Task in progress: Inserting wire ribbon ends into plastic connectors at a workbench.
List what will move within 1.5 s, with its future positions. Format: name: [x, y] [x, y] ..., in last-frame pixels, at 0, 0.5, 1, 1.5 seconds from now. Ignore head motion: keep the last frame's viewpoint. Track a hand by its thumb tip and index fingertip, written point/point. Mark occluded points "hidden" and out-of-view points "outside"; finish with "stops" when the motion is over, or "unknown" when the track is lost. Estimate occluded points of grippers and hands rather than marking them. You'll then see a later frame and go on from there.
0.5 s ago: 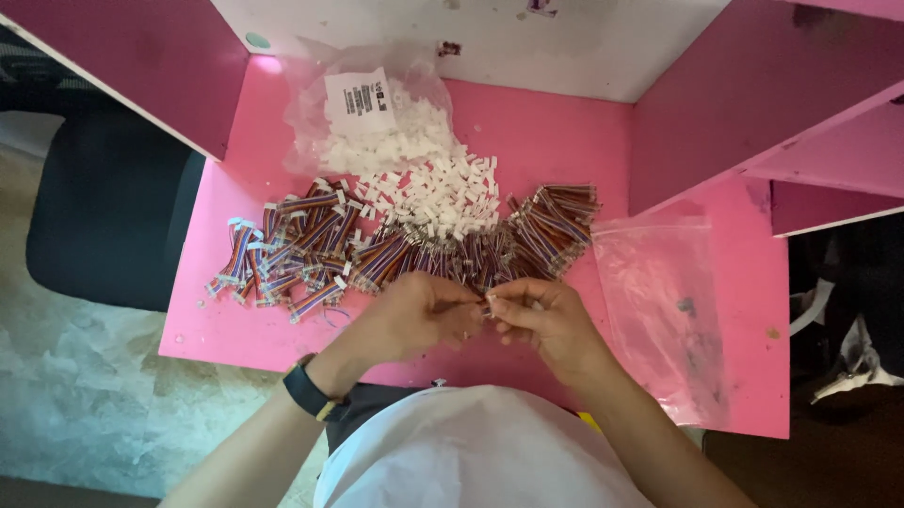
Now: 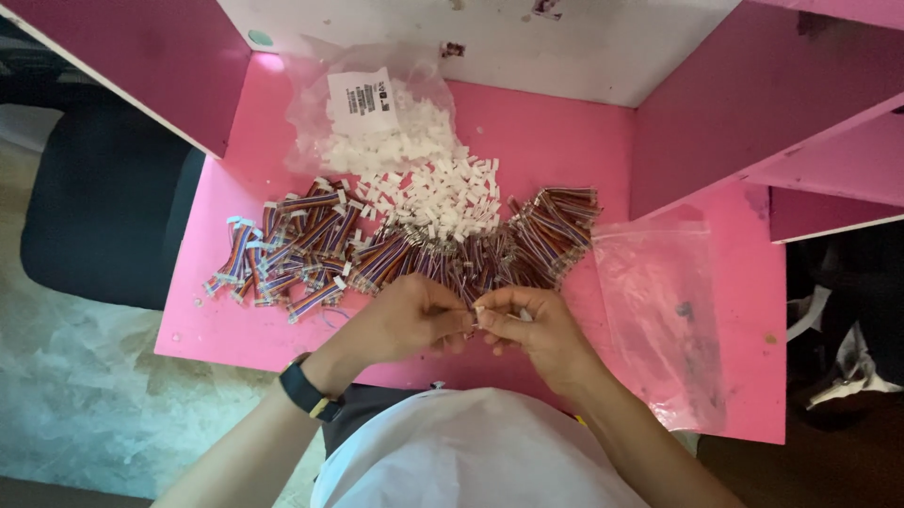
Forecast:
multicolored wire ribbon with white connector: [472, 313] [469, 306] [347, 226] [344, 224]
left hand: [463, 318]/[466, 336] [463, 313]/[462, 328] [358, 241]/[347, 212] [487, 318]/[491, 321]
right hand: [483, 318]/[480, 309] [478, 306]/[471, 295] [469, 347]/[490, 345] [496, 327]/[521, 353]

